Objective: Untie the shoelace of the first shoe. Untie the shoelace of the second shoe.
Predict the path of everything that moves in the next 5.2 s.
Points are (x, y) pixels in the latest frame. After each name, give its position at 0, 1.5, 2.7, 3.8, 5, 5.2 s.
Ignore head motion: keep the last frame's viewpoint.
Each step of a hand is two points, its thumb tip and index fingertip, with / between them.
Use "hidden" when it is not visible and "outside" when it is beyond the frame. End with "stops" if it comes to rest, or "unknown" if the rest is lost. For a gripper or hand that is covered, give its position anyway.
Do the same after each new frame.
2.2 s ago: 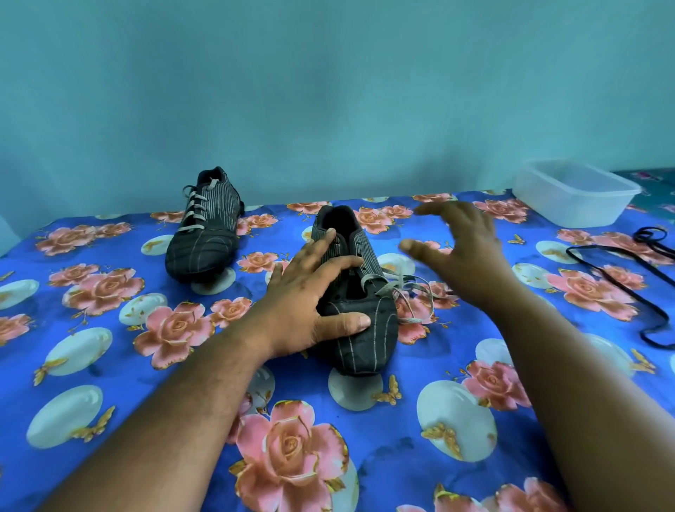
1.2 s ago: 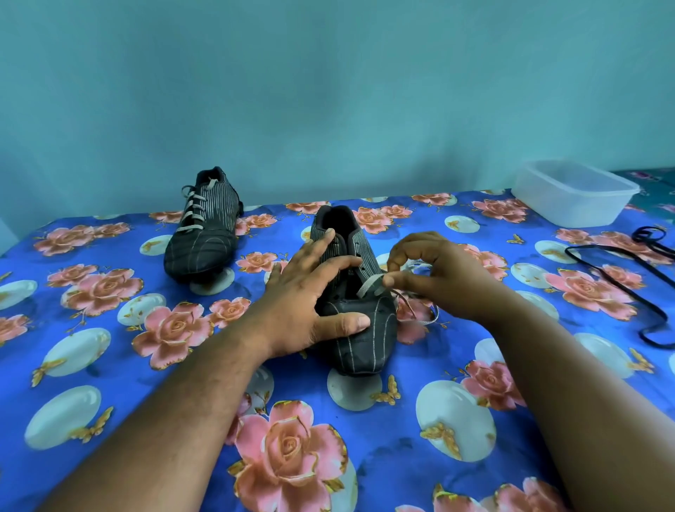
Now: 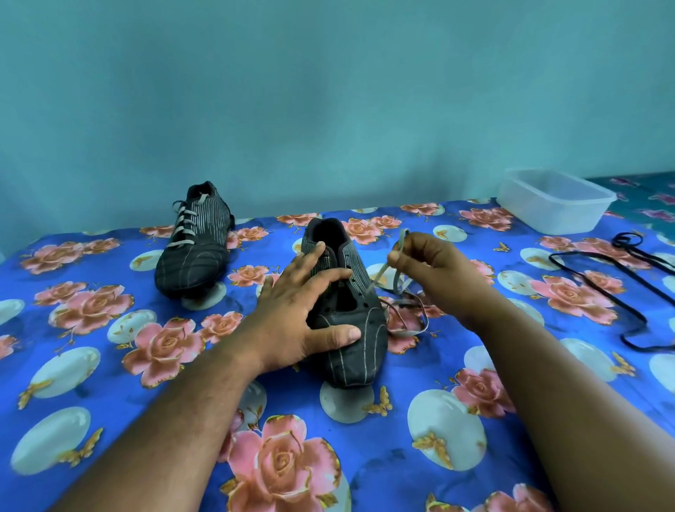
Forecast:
black shoe with white stripes: (344, 303) (347, 302) (357, 265) (345, 220) stops
black shoe with white stripes: (196, 242) (196, 242) (196, 242) (196, 242) (309, 341) (307, 341)
grey-white shoelace: (400, 290) (490, 280) stops
left hand: (356, 333)/(351, 271) (357, 335)/(355, 272) (391, 324)/(334, 256) (215, 279)/(153, 243) (363, 453)/(282, 345) (329, 387)/(270, 331)
right hand: (390, 256)/(401, 270) (389, 282)/(401, 261) (387, 266)/(382, 254) (323, 301)/(323, 273) (320, 301)/(328, 266) (319, 306)/(325, 270)

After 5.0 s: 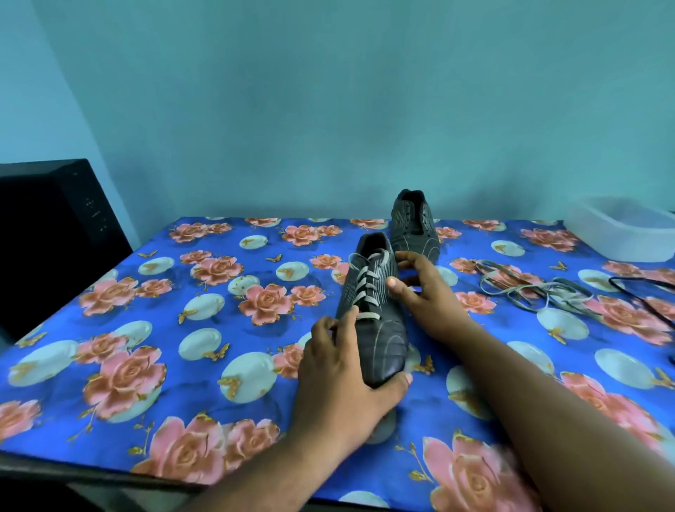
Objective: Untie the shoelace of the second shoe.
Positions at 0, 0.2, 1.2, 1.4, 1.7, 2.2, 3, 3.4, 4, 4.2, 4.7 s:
grey-white shoelace: (368, 285) (368, 285) (365, 273) (361, 266) (362, 262) (367, 280) (362, 286) (362, 285) (363, 285) (362, 282) (364, 270)
left hand: (409, 377)/(356, 304) (390, 328)/(347, 295) (352, 251)/(351, 251) (330, 240)/(334, 237) (281, 214)/(280, 218) (298, 260)/(279, 253) (363, 275)/(363, 246) stops
right hand: (386, 279)/(394, 257) (385, 283)/(391, 260) (373, 247)/(380, 254) (388, 247)/(384, 246) (454, 197)/(448, 216) (446, 245)/(461, 242) (366, 266)/(368, 270) (364, 267)/(364, 268) (361, 266)/(368, 272) (367, 262)/(370, 273) (379, 253)/(381, 268)

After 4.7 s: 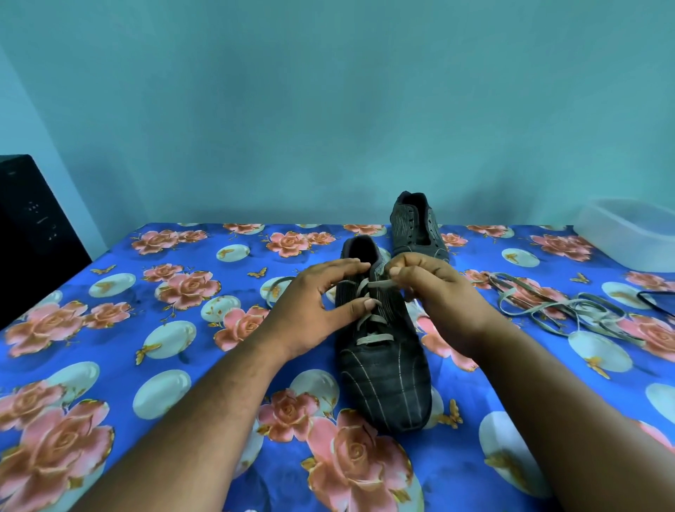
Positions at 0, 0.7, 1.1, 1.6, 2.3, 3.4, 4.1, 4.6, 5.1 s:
grey-white shoelace: (372, 296) (371, 298) (378, 290) (377, 285) (375, 291) (370, 313) (370, 310) (370, 307) (364, 305)
left hand: (373, 306)/(369, 267) (372, 304)/(368, 265) (371, 305)/(368, 268) (371, 304)/(368, 267) (372, 305)/(368, 268) (364, 285)/(364, 278) (363, 274)/(353, 282) (351, 270)/(346, 281) (320, 288)/(308, 307)
right hand: (390, 273)/(393, 293) (369, 278)/(390, 297) (429, 227)/(430, 256) (409, 238)/(410, 250) (392, 254)/(396, 264) (387, 274)/(370, 255) (387, 276)/(369, 264) stops

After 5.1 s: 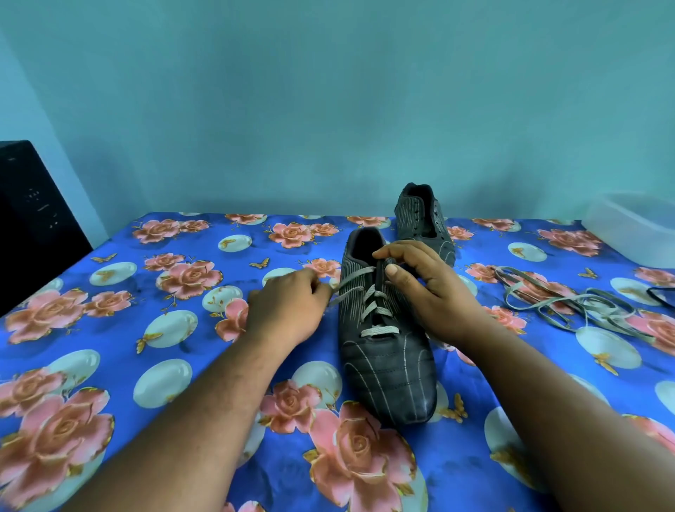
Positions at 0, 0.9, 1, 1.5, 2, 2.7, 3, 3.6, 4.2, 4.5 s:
black shoe with white stripes: (384, 326) (385, 326) (384, 326) (384, 326) (383, 326) (384, 326) (382, 327) (377, 310) stops
left hand: (323, 279)/(311, 298) (360, 260)/(350, 276) (364, 268)/(351, 282) (340, 267)/(335, 262) (336, 288)/(313, 303) (347, 278)/(326, 293) (343, 259)/(326, 278) (355, 272)/(342, 266) (374, 285)/(367, 246) (374, 288)/(365, 247)
right hand: (389, 268)/(375, 258) (385, 269)/(375, 257) (386, 270)/(374, 257) (385, 271)/(375, 257) (378, 278)/(373, 257) (374, 286)/(373, 258) (383, 296)/(391, 257) (375, 281)/(384, 259) (380, 284)/(384, 293) (377, 276)/(377, 281)

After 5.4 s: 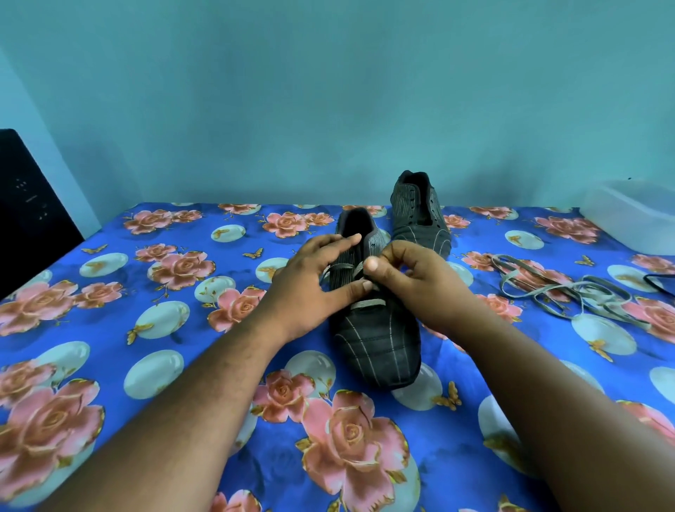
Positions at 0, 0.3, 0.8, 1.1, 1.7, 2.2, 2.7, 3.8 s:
right hand: (364, 262)/(382, 282) (376, 253)/(381, 273) (382, 247)/(385, 264) (369, 262)/(390, 277) (388, 241)/(400, 231) (370, 268)/(378, 269) (380, 263)/(389, 269) (383, 250)/(387, 254)

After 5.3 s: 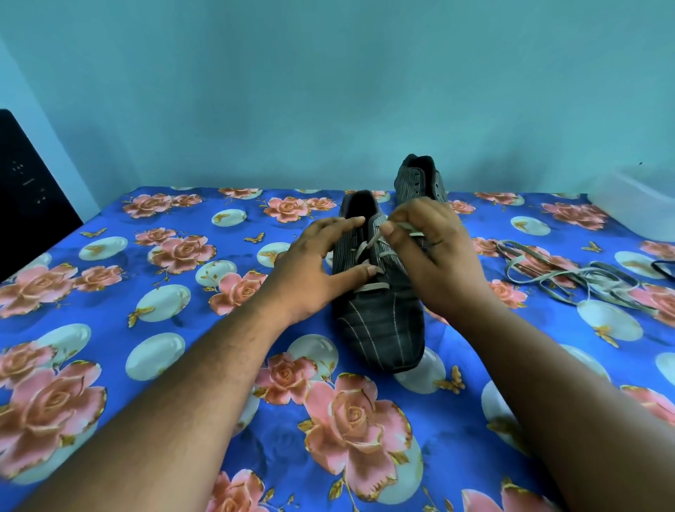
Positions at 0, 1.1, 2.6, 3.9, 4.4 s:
grey-white shoelace: (376, 250) (367, 265) stops
left hand: (375, 268)/(363, 216) (348, 253)/(340, 266) (335, 251)/(319, 265) (343, 242)/(330, 257) (356, 239)/(348, 247)
right hand: (386, 225)/(387, 231) (382, 253)/(361, 219) (378, 252)/(368, 213) (370, 271)/(373, 212) (371, 270)/(377, 208)

